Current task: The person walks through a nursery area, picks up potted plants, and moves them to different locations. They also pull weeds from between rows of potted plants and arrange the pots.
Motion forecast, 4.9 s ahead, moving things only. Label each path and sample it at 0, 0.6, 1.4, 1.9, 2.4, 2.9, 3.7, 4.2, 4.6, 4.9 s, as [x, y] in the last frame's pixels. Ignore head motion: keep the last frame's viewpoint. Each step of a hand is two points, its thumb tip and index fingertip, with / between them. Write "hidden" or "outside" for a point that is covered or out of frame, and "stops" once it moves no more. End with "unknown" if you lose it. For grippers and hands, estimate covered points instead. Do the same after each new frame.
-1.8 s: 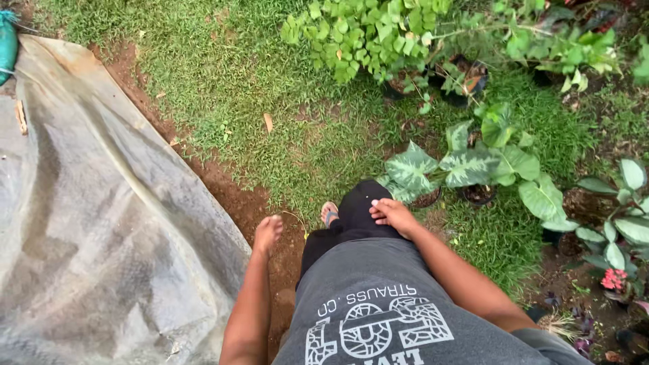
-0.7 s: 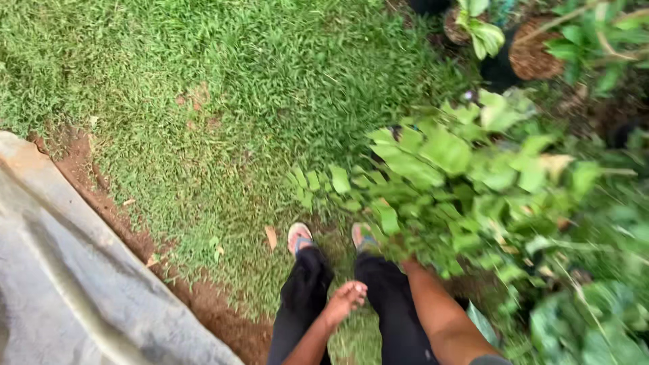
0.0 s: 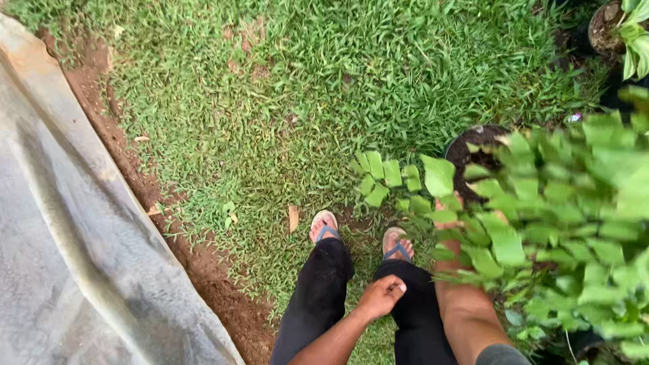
potted fern with broad green leaflets: [507, 193] [343, 119] [248, 124] [194, 114] stops
left hand: [403, 289]/[401, 287] [315, 339]/[312, 331] [271, 317]/[269, 316] [305, 350]/[302, 349] outside outside outside outside outside unknown
right hand: [443, 195]/[449, 195] [389, 184]/[394, 178] [249, 172]/[255, 161] [292, 286]/[306, 295] outside/[265, 360] outside outside unknown

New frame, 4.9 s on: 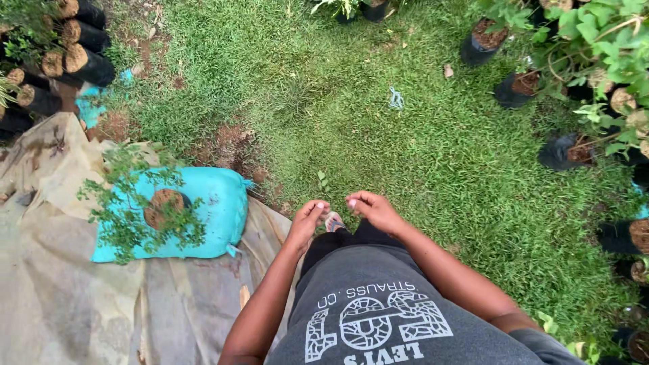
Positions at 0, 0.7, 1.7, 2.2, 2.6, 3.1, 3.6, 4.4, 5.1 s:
left hand: [323, 205]/[329, 205] [230, 53]/[238, 58] outside outside outside outside outside outside outside
right hand: [353, 205]/[347, 201] [250, 41]/[249, 52] outside outside outside outside outside outside outside

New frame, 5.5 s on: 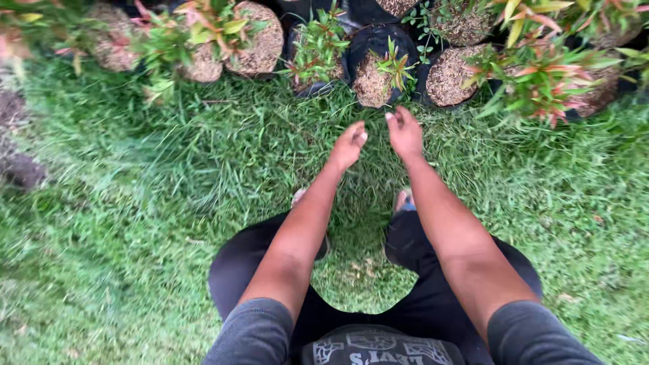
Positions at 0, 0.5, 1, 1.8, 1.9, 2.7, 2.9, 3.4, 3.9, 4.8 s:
black grow bag with small seedling: [377, 73] [378, 66] [379, 65] [382, 60] [379, 62] stops
bunch of green weeds: [426, 22] [426, 22] [426, 22] [426, 22] [426, 22] [444, 5] [439, 12] [453, 6] [456, 12] outside
left hand: [367, 132]/[366, 118] [363, 86]/[358, 103] [364, 86]/[364, 95] [363, 82]/[360, 97] [365, 85]/[362, 99] [402, 89]/[396, 89] [421, 67]/[423, 48] [431, 34]/[431, 8] [431, 35]/[430, 20] [352, 112]/[357, 104]
right hand: [387, 113]/[398, 105] [397, 89]/[404, 92] [405, 86]/[400, 95] [382, 94]/[400, 92] [376, 98]/[403, 87] [435, 6]/[445, 4] [429, 17]/outside [444, 17]/[450, 14] [445, 26]/[448, 16] outside

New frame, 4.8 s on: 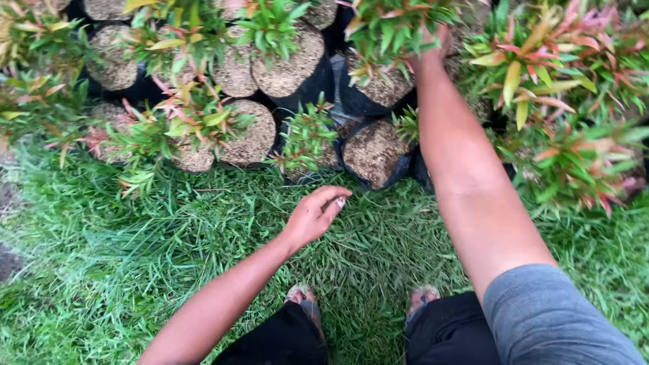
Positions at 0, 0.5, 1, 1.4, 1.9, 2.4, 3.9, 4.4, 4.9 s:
bunch of green weeds: [431, 35] [388, 96] [339, 163] [310, 203] [340, 195] [391, 255] hidden hidden hidden
left hand: [345, 202]/[351, 193] [328, 213]/[333, 203] [274, 175]/[273, 169] [300, 195]/[300, 179] [290, 183]/[291, 176] [292, 172]/[292, 164] [302, 226]/[308, 207] [358, 245]/[363, 235] [341, 263]/[330, 266]
right hand: [405, 31]/[412, 24] [424, 25]/[423, 27] [340, 159]/[349, 159] [323, 208]/[333, 202] [337, 198]/[347, 202] [396, 283]/[433, 286] [327, 219]/[345, 234] [351, 250]/[377, 268] [336, 255]/[361, 268]

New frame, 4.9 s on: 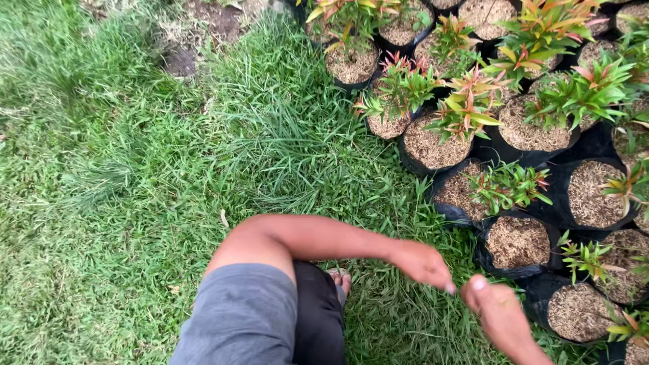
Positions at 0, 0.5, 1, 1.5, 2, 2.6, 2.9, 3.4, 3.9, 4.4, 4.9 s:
red-leaved plant in black grow bag: [351, 55] [351, 55] [354, 55] [326, 91] [359, 189] [347, 176] [348, 173] [335, 189] [331, 191] [323, 185] [332, 201]
left hand: [441, 284]/[420, 278] [339, 98]/[341, 106] [348, 71]/[347, 82] [311, 112]/[312, 122] [324, 194]/[323, 203] [349, 205]/[343, 191] [356, 203]/[355, 189] [350, 221]/[347, 206] [350, 226]/[344, 206] [319, 212]/[313, 197] [304, 188]/[307, 184]
right hand: [474, 277]/[476, 304] [438, 298]/[444, 291] [455, 303]/[462, 300] [437, 282]/[443, 282] [371, 199]/[377, 187] [362, 184]/[365, 178] [371, 188]/[370, 184] [359, 213]/[357, 202] [360, 202]/[355, 194] [361, 194]/[373, 195] [333, 192]/[334, 178]

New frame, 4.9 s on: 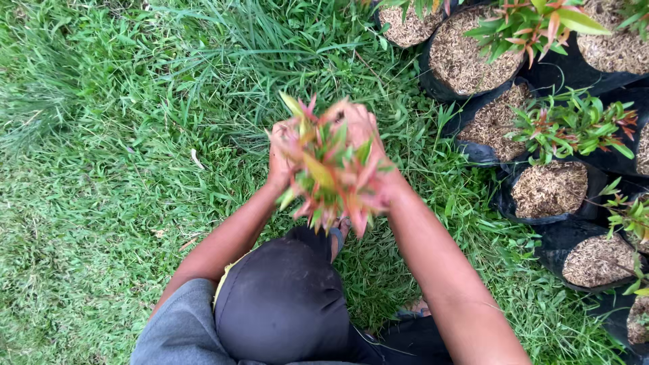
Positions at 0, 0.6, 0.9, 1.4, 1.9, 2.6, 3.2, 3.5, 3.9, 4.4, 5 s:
red-leaved plant in black grow bag: [327, 160] [337, 172] [333, 125] outside outside outside outside outside hidden hidden hidden
yellow-leaved plant in black grow bag: hidden hidden hidden hidden hidden hidden outside [291, 13] [383, 109] [394, 113] [398, 117]
left hand: [292, 135]/[295, 127] [313, 167]/[315, 156] [289, 129]/[289, 147] outside outside outside outside [261, 57]/[264, 70] [335, 130]/[336, 144] [354, 131]/[344, 143] [369, 131]/[347, 132]
right hand: [328, 143]/[328, 124] [436, 145]/[405, 146] [397, 171]/[388, 169] [377, 179]/[373, 171] [365, 180]/[362, 175] [377, 191]/[375, 186] [377, 190]/[377, 185] [376, 158]/[378, 144] [406, 136]/[409, 126] [381, 150]/[389, 144] [376, 134]/[383, 122]

